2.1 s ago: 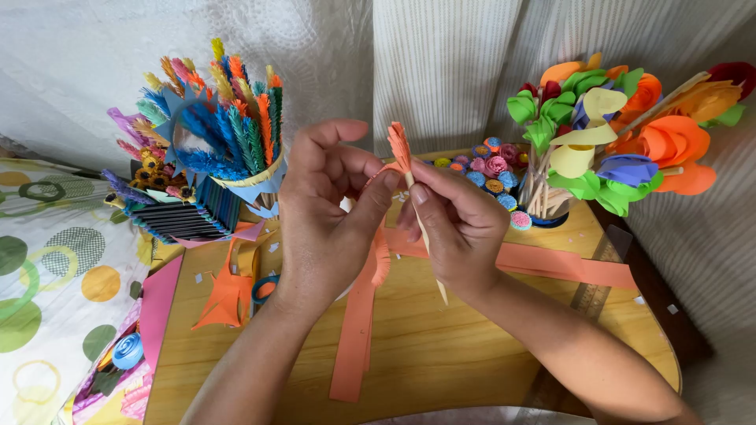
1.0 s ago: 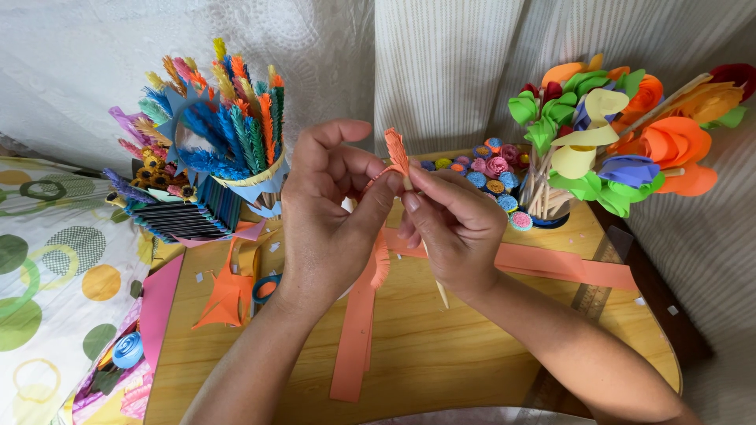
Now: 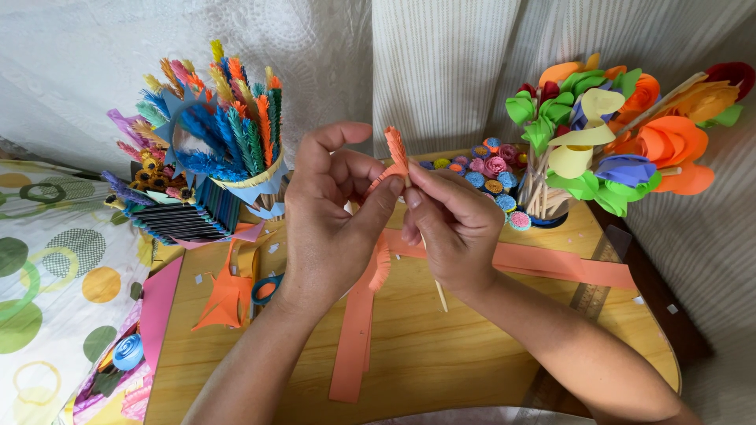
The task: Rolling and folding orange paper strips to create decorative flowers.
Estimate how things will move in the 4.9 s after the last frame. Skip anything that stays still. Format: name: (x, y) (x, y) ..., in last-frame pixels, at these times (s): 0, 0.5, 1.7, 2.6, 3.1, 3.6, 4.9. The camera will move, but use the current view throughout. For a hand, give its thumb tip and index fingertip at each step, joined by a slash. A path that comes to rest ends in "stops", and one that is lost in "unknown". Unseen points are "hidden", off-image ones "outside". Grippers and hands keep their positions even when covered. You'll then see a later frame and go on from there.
left hand: (399, 177)/(368, 138) (397, 176)/(366, 137) (405, 179)/(368, 139) (397, 178)/(357, 123) stops

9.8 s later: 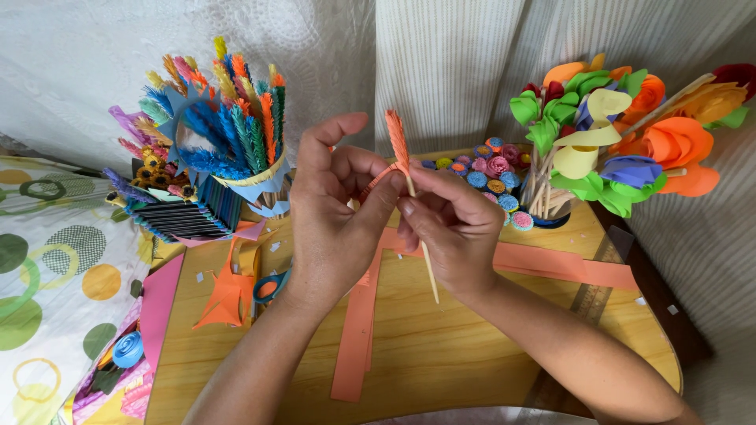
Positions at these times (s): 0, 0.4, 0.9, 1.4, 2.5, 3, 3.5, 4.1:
right hand: (402, 205)/(412, 169) (409, 197)/(407, 160) (409, 192)/(405, 159) (405, 196)/(404, 156) (416, 192)/(415, 167) (418, 189)/(418, 162) (418, 191)/(413, 165) (411, 199)/(413, 172)

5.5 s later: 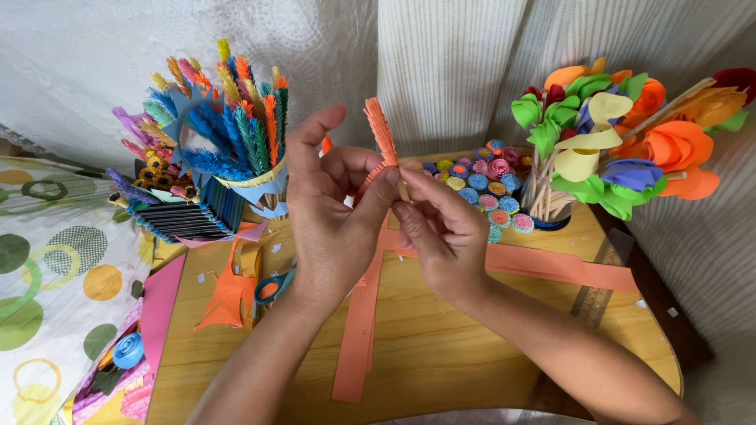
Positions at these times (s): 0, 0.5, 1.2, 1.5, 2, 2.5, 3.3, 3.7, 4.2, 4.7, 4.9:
left hand: (394, 170)/(343, 119) (395, 172)/(344, 113) (391, 170)/(348, 117) (394, 171)/(352, 118) (397, 173)/(353, 119) (397, 173)/(352, 119) (399, 174)/(356, 120) (401, 173)/(359, 121) stops
right hand: (401, 210)/(405, 172) (411, 198)/(410, 160) (414, 202)/(408, 163) (412, 204)/(412, 166) (413, 203)/(412, 175) (414, 203)/(411, 174) (410, 207)/(411, 172) (416, 204)/(414, 166) (419, 205)/(415, 170) (417, 202)/(418, 170) (420, 203)/(419, 176)

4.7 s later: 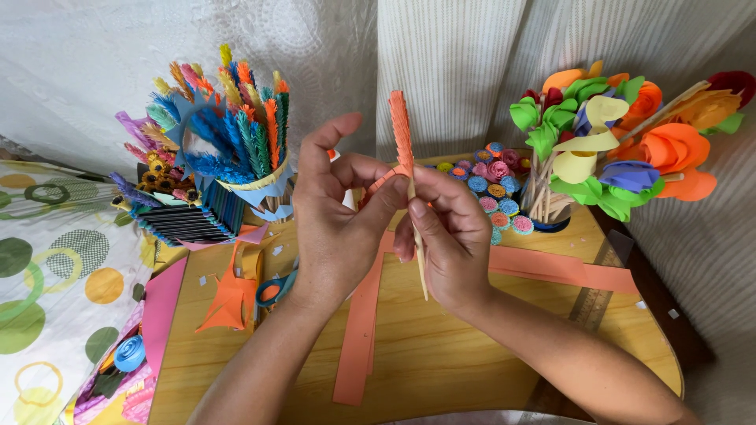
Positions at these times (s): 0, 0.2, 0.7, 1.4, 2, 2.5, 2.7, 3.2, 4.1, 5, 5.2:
fringed orange paper strip: (385, 177) (386, 176) (391, 173) (386, 180) (374, 191) (373, 192) (374, 192) (382, 180) stops

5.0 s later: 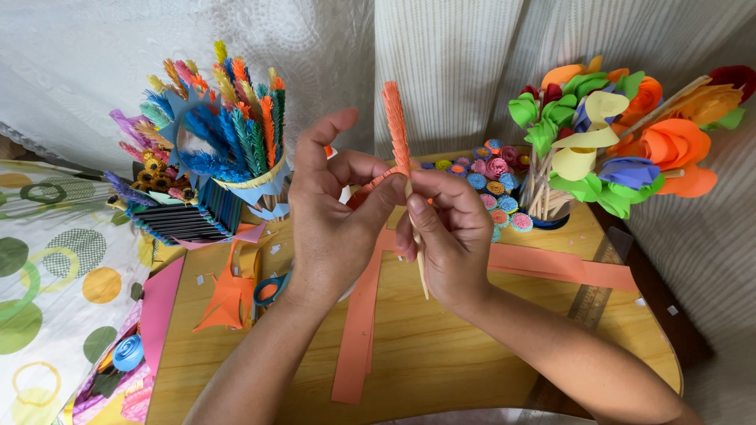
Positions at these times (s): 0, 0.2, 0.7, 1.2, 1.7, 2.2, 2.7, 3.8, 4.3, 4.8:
fringed orange paper strip: (379, 179) (379, 180) (379, 178) (380, 178) (382, 180) (381, 179) (394, 171) (396, 170) (401, 170) (403, 168)

